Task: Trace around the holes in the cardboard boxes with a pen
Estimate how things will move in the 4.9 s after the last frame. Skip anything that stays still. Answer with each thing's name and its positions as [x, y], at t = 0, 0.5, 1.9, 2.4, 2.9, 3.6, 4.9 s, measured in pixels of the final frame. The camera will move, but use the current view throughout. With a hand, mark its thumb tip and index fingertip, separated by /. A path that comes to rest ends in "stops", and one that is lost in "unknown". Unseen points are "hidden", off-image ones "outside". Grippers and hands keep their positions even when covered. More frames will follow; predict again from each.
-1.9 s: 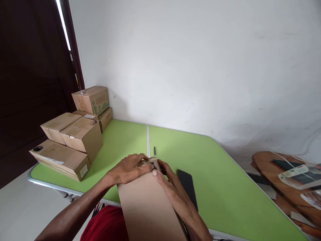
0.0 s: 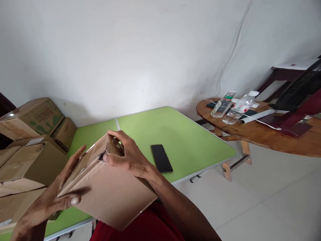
flat cardboard box with a corner hole: [108, 184] [101, 182] [60, 174] [95, 167] [98, 172] [99, 175] [92, 173]
black and clear pen: [128, 140] [128, 140] [132, 147] [165, 126] [133, 156] [133, 157] [129, 146]
left hand: [83, 190]/[84, 149] [79, 181]/[73, 151] [25, 175]/[25, 168] [55, 163]/[51, 149] [69, 166]/[65, 151] [68, 169]/[64, 152] [62, 168]/[61, 154]
right hand: [97, 161]/[102, 134] [101, 158]/[105, 135] [128, 149]/[128, 146] [148, 120]/[142, 119] [118, 153]/[106, 147] [118, 150]/[105, 148] [131, 143]/[124, 142]

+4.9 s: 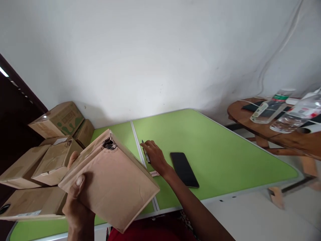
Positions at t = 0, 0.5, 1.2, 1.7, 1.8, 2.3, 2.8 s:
flat cardboard box with a corner hole: [109, 181] [109, 177] [108, 182] [113, 182] stops
black and clear pen: [146, 153] [147, 160] stops
black smartphone: [184, 169] [184, 169] [181, 167] [184, 175] [187, 172] [141, 174] [139, 169]
left hand: [82, 173]/[81, 157] [86, 171]/[88, 158] [86, 173]/[86, 159] [90, 173]/[85, 157] [92, 173]/[85, 155] unknown
right hand: [148, 148]/[140, 147] [142, 159]/[142, 153] [177, 176]/[188, 172] [181, 179]/[181, 174] [186, 181]/[184, 171] [155, 158]/[130, 167] [150, 156]/[130, 165]

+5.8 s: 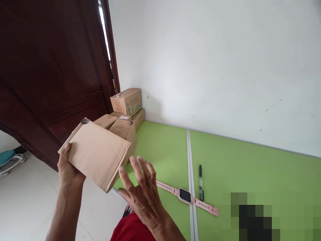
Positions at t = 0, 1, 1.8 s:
flat cardboard box with a corner hole: [98, 153] [115, 109] [114, 112]
left hand: [71, 142]/[76, 141] [99, 108]/[94, 111] [98, 117]/[95, 117]
right hand: [119, 179]/[118, 168] [119, 121]/[128, 94] [121, 120]/[124, 102]

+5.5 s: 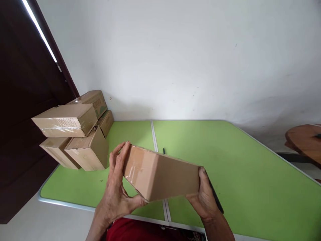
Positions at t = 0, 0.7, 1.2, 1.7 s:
long cardboard box with a round hole: [160, 175] [136, 166] [137, 165] [130, 169]
left hand: [152, 194]/[127, 144] [104, 183]/[105, 171] [98, 170]/[104, 167] [89, 160]/[102, 154]
right hand: [195, 165]/[180, 162] [191, 174]/[170, 157] [170, 185]/[171, 152] [154, 223]/[161, 156]

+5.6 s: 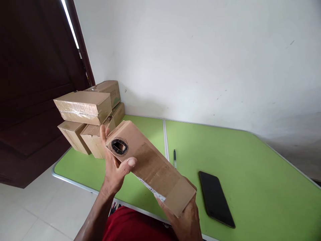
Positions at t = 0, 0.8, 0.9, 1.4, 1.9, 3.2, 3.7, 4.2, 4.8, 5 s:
long cardboard box with a round hole: [149, 167] [162, 193] [164, 194] [162, 197] [160, 198] [175, 206] [120, 168] [133, 179] [153, 195] [155, 195]
black and clear pen: [175, 159] [175, 159] [175, 159] [175, 159] [175, 159] [175, 159] [175, 159] [175, 159] [179, 157] [189, 158]
left hand: [131, 157]/[106, 126] [161, 180]/[151, 138] [163, 181]/[153, 139] [158, 172]/[151, 143] [158, 173]/[150, 143] [180, 210]/[150, 149] [113, 155]/[112, 135] unknown
right hand: [159, 190]/[175, 176] [161, 169]/[168, 144] [163, 170]/[170, 146] [165, 180]/[172, 152] [163, 180]/[170, 154] [187, 202]/[183, 168] [215, 184]/[213, 181] [181, 168]/[179, 166] [177, 162]/[177, 165] [181, 159]/[181, 158]

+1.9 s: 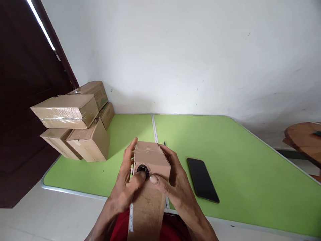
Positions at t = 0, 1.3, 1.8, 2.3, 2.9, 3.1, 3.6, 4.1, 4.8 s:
long cardboard box with a round hole: [148, 189] [161, 195] [109, 168] [123, 177] [142, 189] [143, 188] [143, 191] [147, 190] [148, 192]
black and clear pen: [165, 143] [165, 143] [165, 143] [165, 143] [167, 149] [173, 148] [202, 160] [215, 181] hidden
left hand: [144, 166]/[136, 139] [167, 197]/[136, 145] [100, 157]/[98, 137] unknown
right hand: [149, 173]/[156, 147] [170, 189]/[165, 158] [196, 168]/[195, 165] [171, 159]/[169, 157] [167, 154]/[167, 156] [168, 150]/[169, 149] [196, 158]/[189, 150] [228, 165]/[204, 159] [206, 185]/[190, 183]

